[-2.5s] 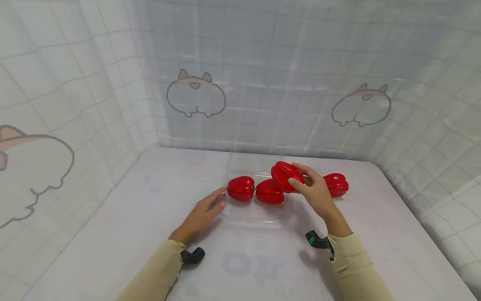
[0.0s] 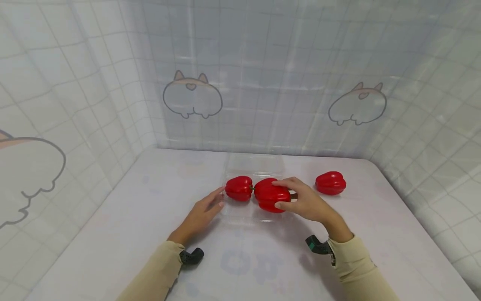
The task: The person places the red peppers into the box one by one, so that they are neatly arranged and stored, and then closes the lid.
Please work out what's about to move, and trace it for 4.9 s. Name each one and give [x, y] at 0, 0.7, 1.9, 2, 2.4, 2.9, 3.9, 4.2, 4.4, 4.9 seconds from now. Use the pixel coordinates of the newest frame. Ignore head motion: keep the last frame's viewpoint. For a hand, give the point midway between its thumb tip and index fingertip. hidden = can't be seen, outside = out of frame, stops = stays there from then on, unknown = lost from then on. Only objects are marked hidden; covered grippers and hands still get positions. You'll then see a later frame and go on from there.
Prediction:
red bell pepper: [274, 198] [271, 201] [270, 202] [270, 202] [270, 204] stops
right hand: [268, 196] [264, 201] [264, 204] [265, 205] [265, 207] stops

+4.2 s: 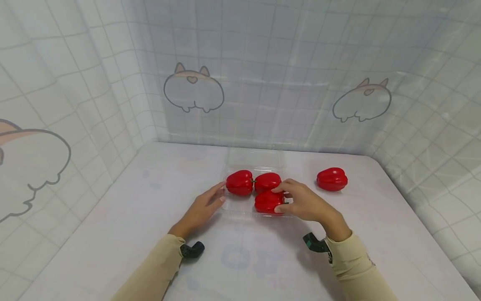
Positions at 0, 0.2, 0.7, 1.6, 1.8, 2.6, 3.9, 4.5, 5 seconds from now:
right hand: [267, 204] [269, 203] [268, 204] [276, 196] [285, 187] [337, 170] [338, 174] [338, 176] [337, 178]

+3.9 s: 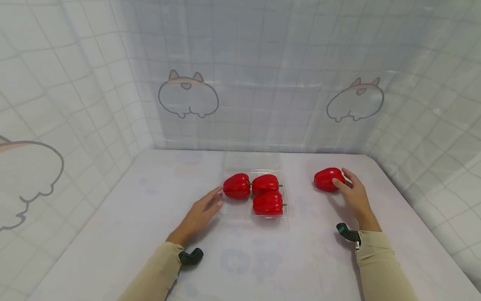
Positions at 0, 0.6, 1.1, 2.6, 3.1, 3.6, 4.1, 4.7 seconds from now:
red bell pepper: [328, 180] [329, 179] [330, 179] [329, 180] [321, 174] [314, 171] [310, 169] [303, 166]
right hand: [335, 174] [334, 176] [334, 178] [336, 177] [325, 172] [316, 169] [312, 167] [303, 164]

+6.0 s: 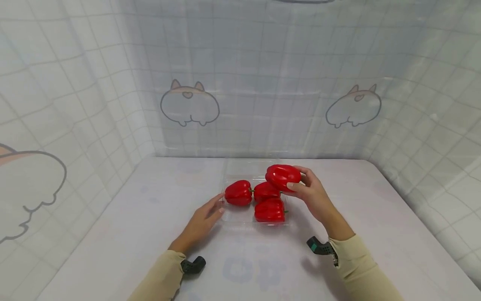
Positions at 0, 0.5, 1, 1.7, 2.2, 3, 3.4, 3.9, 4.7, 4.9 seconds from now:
red bell pepper: [283, 177] [271, 179] [259, 188] [249, 197] [245, 202] [242, 206] [242, 207] stops
right hand: [283, 176] [271, 180] [258, 188] [246, 197] [243, 203] [240, 207] [240, 207] [238, 214] [238, 210] [242, 204]

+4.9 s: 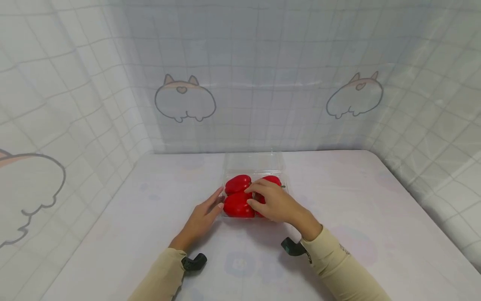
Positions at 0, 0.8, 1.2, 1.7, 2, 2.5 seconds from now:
right hand: [241, 200] [278, 171] [283, 167] [281, 166] [280, 164] [278, 163]

